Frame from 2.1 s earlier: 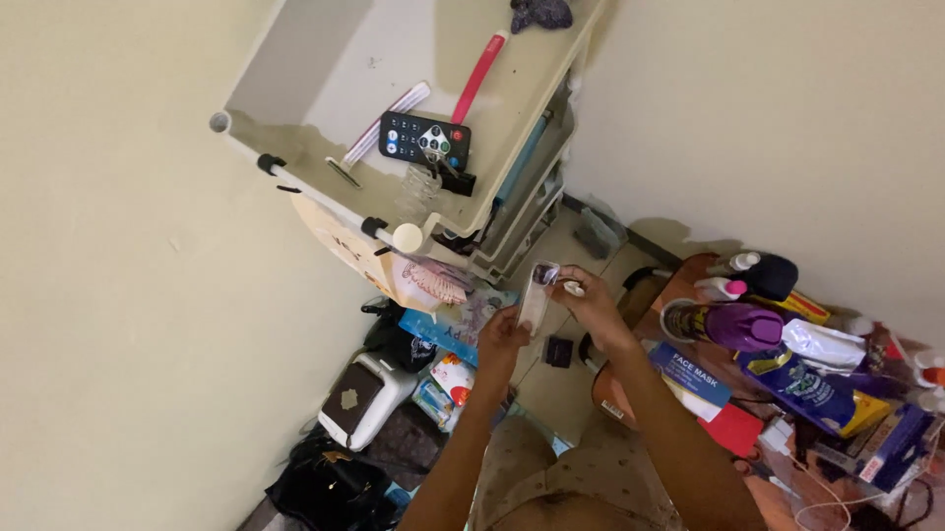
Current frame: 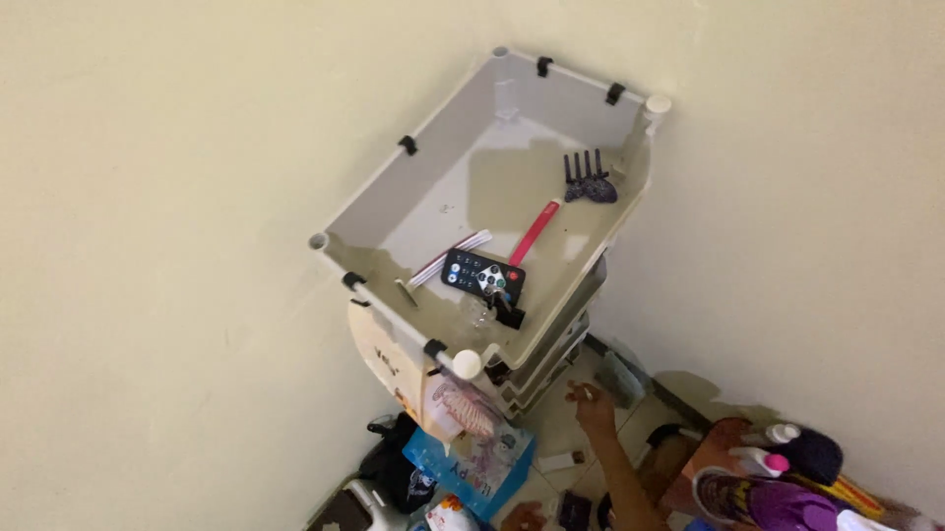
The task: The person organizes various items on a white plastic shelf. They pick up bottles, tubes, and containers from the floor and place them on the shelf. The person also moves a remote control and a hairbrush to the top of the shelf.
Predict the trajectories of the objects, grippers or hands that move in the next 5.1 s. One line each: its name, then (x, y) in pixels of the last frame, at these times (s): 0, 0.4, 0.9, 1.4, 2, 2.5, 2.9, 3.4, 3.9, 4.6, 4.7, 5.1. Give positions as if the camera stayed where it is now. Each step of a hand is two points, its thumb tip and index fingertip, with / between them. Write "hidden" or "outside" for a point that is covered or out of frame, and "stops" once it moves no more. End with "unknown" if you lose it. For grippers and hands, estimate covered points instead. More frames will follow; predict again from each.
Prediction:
small black remote control: (483, 276) (483, 276) (483, 276) (477, 286) (483, 280) (498, 216) (550, 246) (569, 400) (556, 449) (519, 440) stops
purple and white razor: (442, 261) (442, 261) (442, 261) (442, 261) (442, 275) (468, 172) (539, 179) (555, 348) (562, 422) (544, 430) stops
dark purple hair claw clip: (589, 180) (589, 180) (589, 180) (589, 180) (589, 180) (589, 180) (589, 180) (589, 180) (589, 180) (589, 180) (564, 196) (550, 217)
crumpled white tissue: (588, 392) (611, 362) (647, 314) (486, 274) (473, 266) (508, 205) (590, 238) (607, 385) hidden hidden hidden (564, 223)
left hand: (510, 505)/(531, 500) (507, 466)/(512, 446) (478, 489)/(500, 467) (406, 466)/(425, 461) (392, 466)/(417, 459) (399, 476)/(423, 467) (466, 493)/(494, 488) (569, 426)/(580, 382) (559, 443)/(569, 435) (515, 434)/(533, 425) stops
right hand: (576, 381)/(564, 385) (595, 344)/(579, 339) (609, 287)/(585, 281) (448, 305)/(436, 262) (449, 307)/(451, 271) (461, 233)/(468, 196) (518, 270)/(534, 229) (552, 421)/(564, 389) (563, 456)/(549, 430) (582, 234)/(562, 189) (605, 220)/(583, 215) (556, 240)/(524, 200)

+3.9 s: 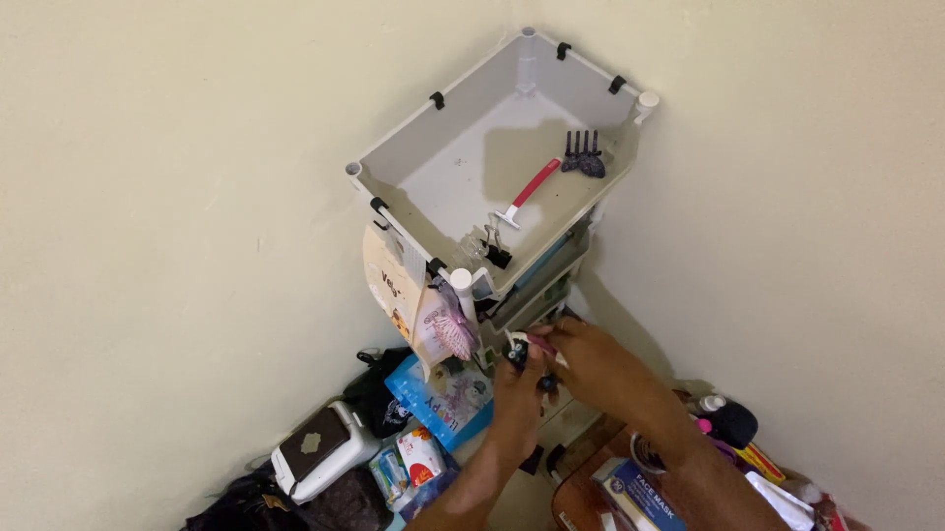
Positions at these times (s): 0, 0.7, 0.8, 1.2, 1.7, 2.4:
small black remote control: (530, 367) (502, 358) (500, 356) (500, 355) (499, 354) (519, 338)
purple and white razor: (539, 345) (523, 351) (522, 350) (522, 349) (520, 350) (540, 356)
red and white razor: (532, 187) (532, 187) (532, 187) (532, 187) (531, 204) (547, 279)
dark purple hair claw clip: (583, 155) (583, 155) (574, 154) (559, 168) (545, 169) (561, 218)
crumpled white tissue: hidden hidden hidden (571, 173) (580, 196) (596, 236)
left hand: (535, 346)/(544, 347) (502, 338)/(516, 337) (500, 340)/(516, 337) (501, 337)/(515, 342) (502, 336)/(507, 341) (532, 321)/(549, 330)
right hand: (537, 354)/(529, 339) (583, 184)/(574, 145) (604, 176)/(587, 171) (562, 186)/(542, 149) (558, 187)/(538, 180) (553, 241)/(560, 221)

